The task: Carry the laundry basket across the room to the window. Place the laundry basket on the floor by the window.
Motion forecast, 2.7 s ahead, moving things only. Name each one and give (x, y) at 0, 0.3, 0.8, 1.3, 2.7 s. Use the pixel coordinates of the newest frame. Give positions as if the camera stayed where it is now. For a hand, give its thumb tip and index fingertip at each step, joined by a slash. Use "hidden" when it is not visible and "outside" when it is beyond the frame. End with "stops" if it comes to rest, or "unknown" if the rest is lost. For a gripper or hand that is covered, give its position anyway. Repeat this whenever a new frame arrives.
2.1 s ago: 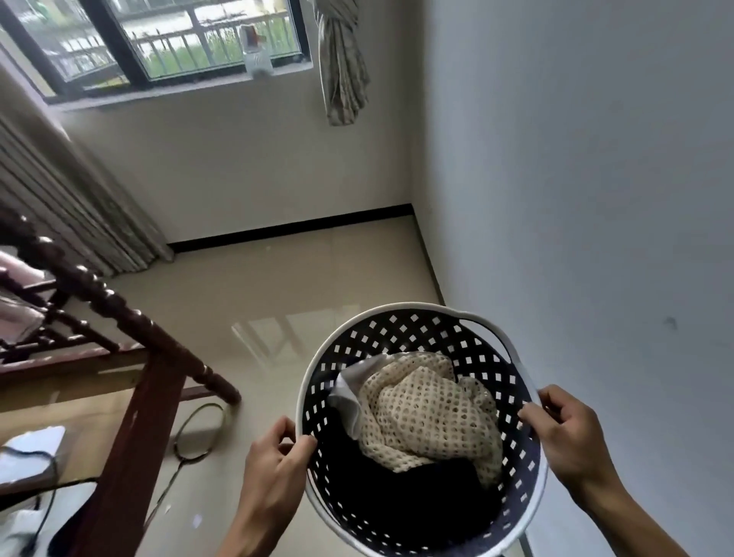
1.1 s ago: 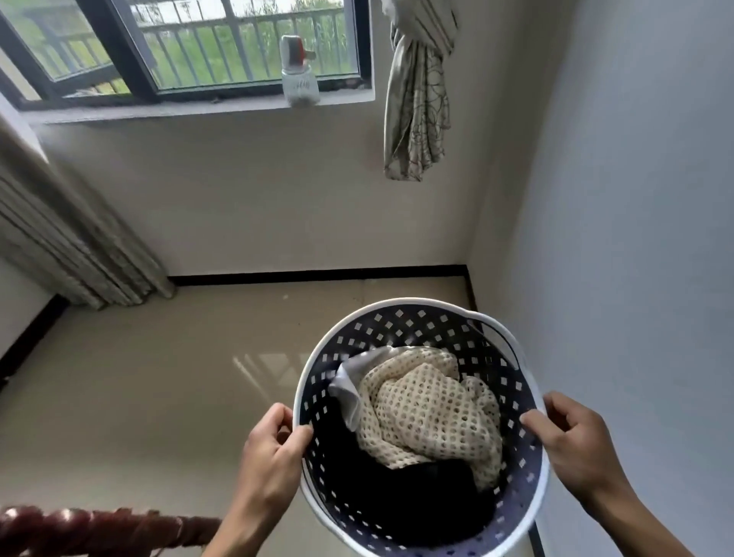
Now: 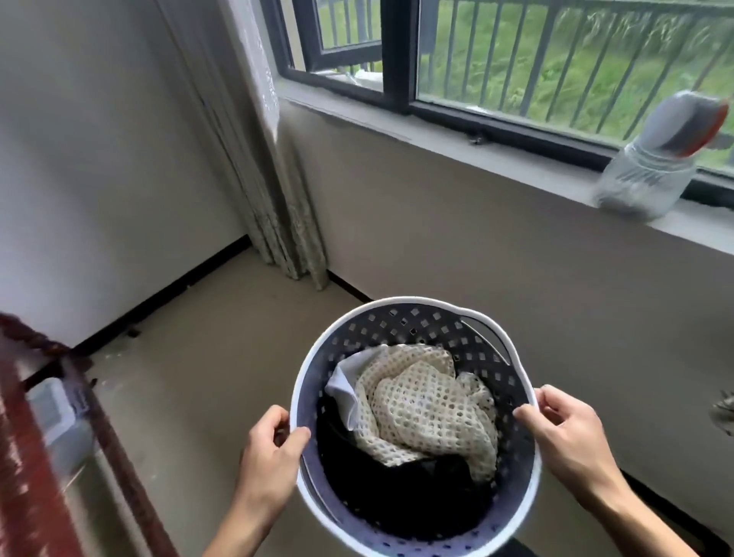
purple perforated laundry basket with clothes: (415, 428) (371, 311) (281, 235) (194, 199) (183, 240)
left hand: (304, 427)/(295, 438) (286, 324)/(275, 339) (223, 276)/(214, 275) (135, 226)/(122, 225) (151, 254)/(150, 257)
right hand: (519, 413)/(541, 431) (442, 289)/(456, 295) (325, 206)/(331, 205) (240, 179)/(247, 178) (205, 227)/(215, 231)

